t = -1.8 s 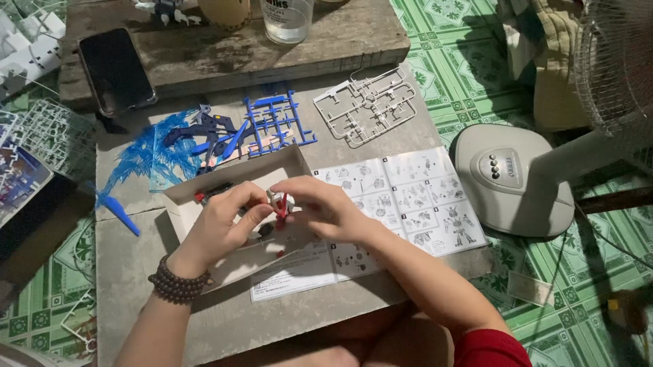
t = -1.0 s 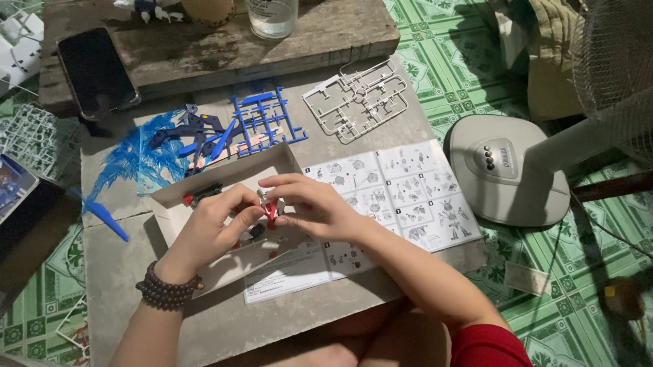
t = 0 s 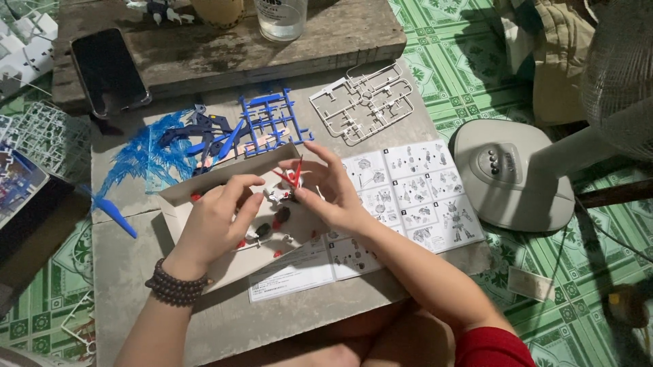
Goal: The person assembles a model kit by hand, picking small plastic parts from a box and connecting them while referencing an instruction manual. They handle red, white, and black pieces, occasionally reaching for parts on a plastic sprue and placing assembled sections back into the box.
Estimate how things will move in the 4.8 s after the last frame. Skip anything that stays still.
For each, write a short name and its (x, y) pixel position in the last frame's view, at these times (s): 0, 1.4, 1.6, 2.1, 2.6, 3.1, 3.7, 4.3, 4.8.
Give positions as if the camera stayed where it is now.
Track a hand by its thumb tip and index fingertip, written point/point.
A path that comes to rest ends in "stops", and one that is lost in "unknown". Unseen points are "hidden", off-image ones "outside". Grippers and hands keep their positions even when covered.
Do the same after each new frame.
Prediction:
left hand: (260, 196)/(262, 184) (246, 194)/(246, 186) (254, 209)/(263, 187) (254, 209)/(258, 187) (263, 214)/(273, 207) (273, 223)/(279, 209) (262, 218)/(270, 200) (261, 203)/(266, 194) (260, 215)/(272, 205)
right hand: (295, 194)/(305, 139) (289, 190)/(312, 132) (289, 189)/(310, 136) (292, 189)/(307, 135) (292, 192)/(299, 132) (296, 192)/(300, 133) (295, 193)/(298, 136) (295, 189)/(295, 142) (328, 159)/(318, 154)

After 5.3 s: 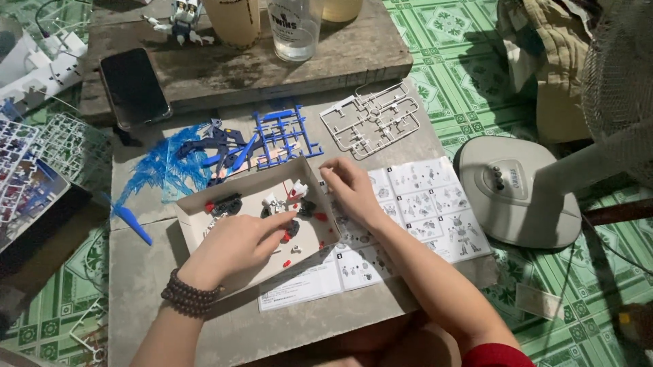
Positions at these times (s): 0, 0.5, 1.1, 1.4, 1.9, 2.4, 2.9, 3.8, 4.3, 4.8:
small square black part: (293, 227) (293, 227) (286, 226) (288, 227) (285, 213) (275, 211) (274, 213) (278, 211) stops
left hand: (279, 232)/(290, 216) (286, 239)/(287, 216) (281, 240)/(284, 221) (284, 237)/(285, 222) (280, 224)/(282, 206) (273, 219)/(279, 199) (273, 222)/(278, 207) (276, 218)/(280, 207) (277, 220)/(282, 203) (279, 215)/(282, 201)

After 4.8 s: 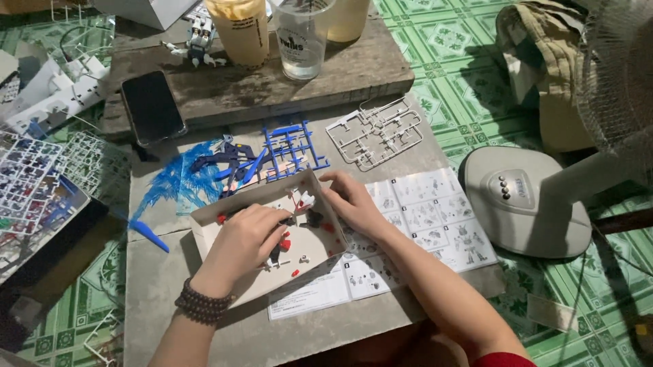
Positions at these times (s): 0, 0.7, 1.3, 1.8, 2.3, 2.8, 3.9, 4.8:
small square black part: (288, 221) (286, 216) (289, 216) (286, 214) (286, 228) (287, 224) (307, 243) (307, 243)
left hand: (287, 227)/(289, 214) (284, 225)/(284, 210) (282, 221)/(288, 212) (284, 222)/(285, 213) (288, 231)/(290, 222) (286, 230)/(293, 219) (281, 223)/(264, 242) (243, 223)/(241, 221)

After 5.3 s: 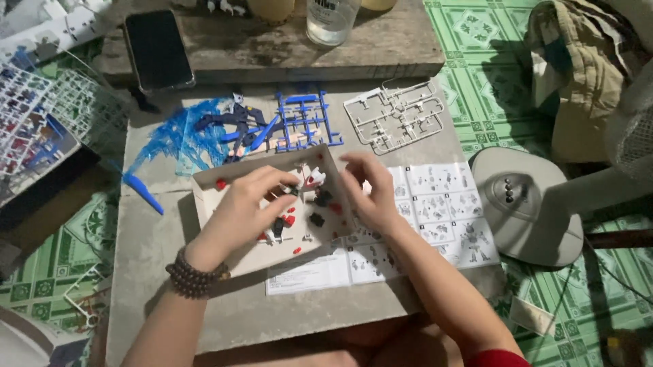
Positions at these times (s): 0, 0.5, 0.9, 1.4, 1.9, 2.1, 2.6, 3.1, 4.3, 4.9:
chunky black model section: (290, 190) (333, 183) (342, 182) (306, 183) (281, 194) (282, 198) (281, 191) (273, 193) (250, 186) (236, 180)
left hand: (293, 199)/(299, 183) (307, 188)/(315, 179) (301, 207)/(302, 209) (285, 191)/(282, 185) (268, 207)/(266, 206) (266, 204)/(270, 203) (265, 197)/(273, 194) (262, 204)/(268, 191) (250, 189)/(254, 185) (229, 181)/(235, 181)
right hand: (342, 171)/(339, 158) (326, 188)/(328, 166) (326, 187)/(329, 169) (325, 196)/(320, 188) (370, 145)/(353, 156) (370, 146)/(353, 159) (360, 150)/(347, 167) (352, 160)/(342, 168) (335, 186)/(332, 176) (333, 187)/(327, 173)

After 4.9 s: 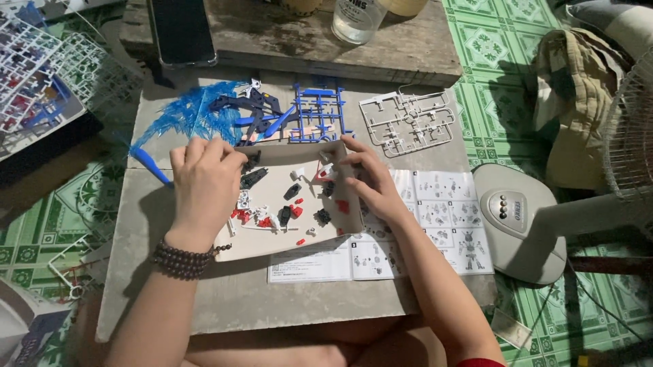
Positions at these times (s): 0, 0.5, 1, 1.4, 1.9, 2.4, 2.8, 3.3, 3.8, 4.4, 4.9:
chunky black model section: (252, 160) (260, 168) (260, 168) (260, 168) (260, 168) (260, 168) (260, 168) (260, 168) (259, 166) (259, 164) (274, 160)
small red cap piece: hidden hidden (240, 179) (263, 162) (274, 185) hidden hidden hidden hidden hidden hidden
left hand: (240, 161)/(246, 162) (228, 164)/(235, 168) (228, 175)/(239, 172) (259, 169)/(262, 161) (261, 189)/(274, 181) (262, 185)/(261, 178) (260, 192)/(261, 174) (252, 177)/(254, 165) (255, 184)/(249, 175) (261, 165)/(276, 135) (285, 172)/(281, 146)
right hand: (344, 179)/(339, 165) (343, 179)/(338, 163) (345, 178)/(341, 163) (347, 180)/(342, 165) (346, 178)/(341, 162) (347, 177)/(342, 164) (350, 184)/(340, 156) (341, 181)/(338, 150) stops

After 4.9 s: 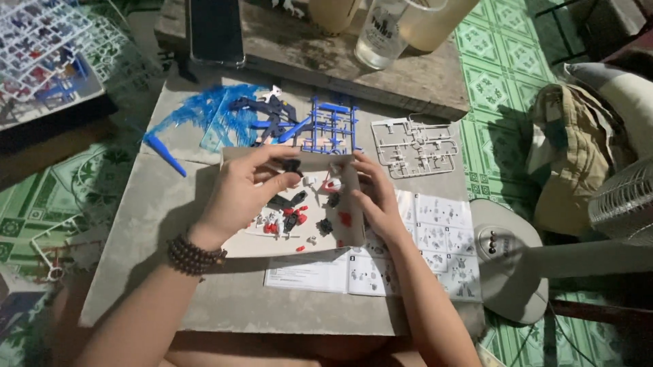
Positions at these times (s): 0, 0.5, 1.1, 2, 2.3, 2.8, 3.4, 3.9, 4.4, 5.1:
chunky black model section: (291, 166) (292, 161) (286, 161) (276, 148) (272, 143) (280, 142) (284, 150) (274, 149) (275, 148) (288, 163)
left hand: (299, 178)/(299, 154) (284, 158)/(292, 142) (272, 157)/(283, 144) (262, 145)/(258, 142) (256, 145)/(250, 143) (266, 152)/(262, 143) (269, 154)/(268, 148) (261, 155)/(260, 147) (258, 147)/(256, 143) (278, 167)/(276, 162)
right hand: (350, 190)/(349, 164) (358, 181)/(351, 164) (356, 181)/(350, 162) (361, 176)/(356, 153) (361, 173)/(357, 153) (370, 177)/(364, 173) (418, 169)/(402, 206) (426, 170)/(407, 205) stops

